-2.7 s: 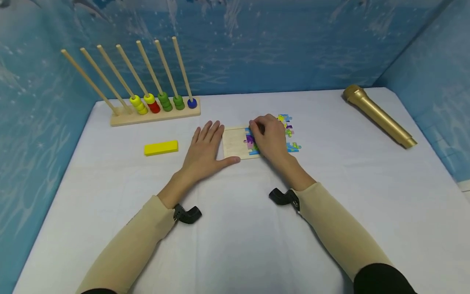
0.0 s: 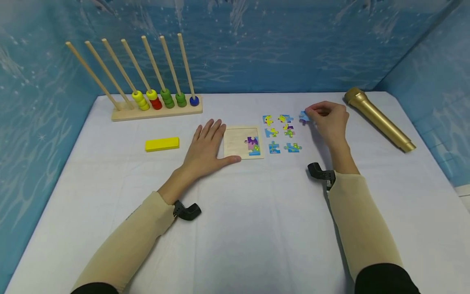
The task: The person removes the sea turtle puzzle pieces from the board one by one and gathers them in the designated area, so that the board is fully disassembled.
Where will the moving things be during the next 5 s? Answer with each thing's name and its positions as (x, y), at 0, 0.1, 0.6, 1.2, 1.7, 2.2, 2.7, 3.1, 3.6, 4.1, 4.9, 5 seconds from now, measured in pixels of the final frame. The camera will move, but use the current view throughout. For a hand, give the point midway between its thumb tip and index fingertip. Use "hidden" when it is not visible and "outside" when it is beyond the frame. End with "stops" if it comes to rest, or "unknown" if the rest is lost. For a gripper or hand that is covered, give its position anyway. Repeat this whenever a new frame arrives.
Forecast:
purple puzzle piece: (252, 140) (252, 140) (252, 140) (252, 140) (252, 140) (252, 140) (252, 140) (252, 140) (252, 140) (251, 139) (274, 127) (285, 126)
right hand: (315, 108) (315, 108) (311, 112) (311, 108) (289, 118) (266, 127) (263, 128) (262, 127) (261, 133) (263, 138) (284, 121) (294, 119)

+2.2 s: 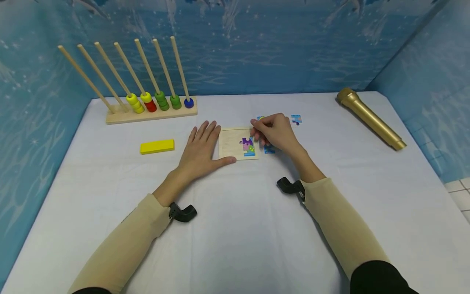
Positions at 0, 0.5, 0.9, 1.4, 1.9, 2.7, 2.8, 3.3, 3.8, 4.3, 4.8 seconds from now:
purple puzzle piece: (247, 141) (247, 141) (247, 141) (246, 141) (246, 140) (268, 128) (279, 127) (299, 129) stops
right hand: (260, 128) (257, 129) (256, 128) (255, 133) (257, 139) (278, 122) (287, 120) (310, 121) (312, 121) (312, 122) (309, 123)

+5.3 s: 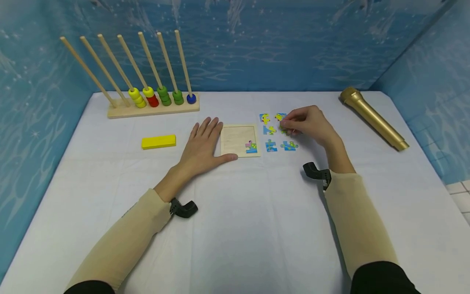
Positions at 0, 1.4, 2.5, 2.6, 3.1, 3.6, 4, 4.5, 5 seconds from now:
pink, green and blue corner puzzle piece: (251, 147) (250, 148) (250, 147) (249, 147) (271, 143) (308, 143) stops
right hand: (288, 124) (260, 147) (259, 149) (258, 148) (280, 140) (318, 138) (321, 138) (324, 145) (325, 145)

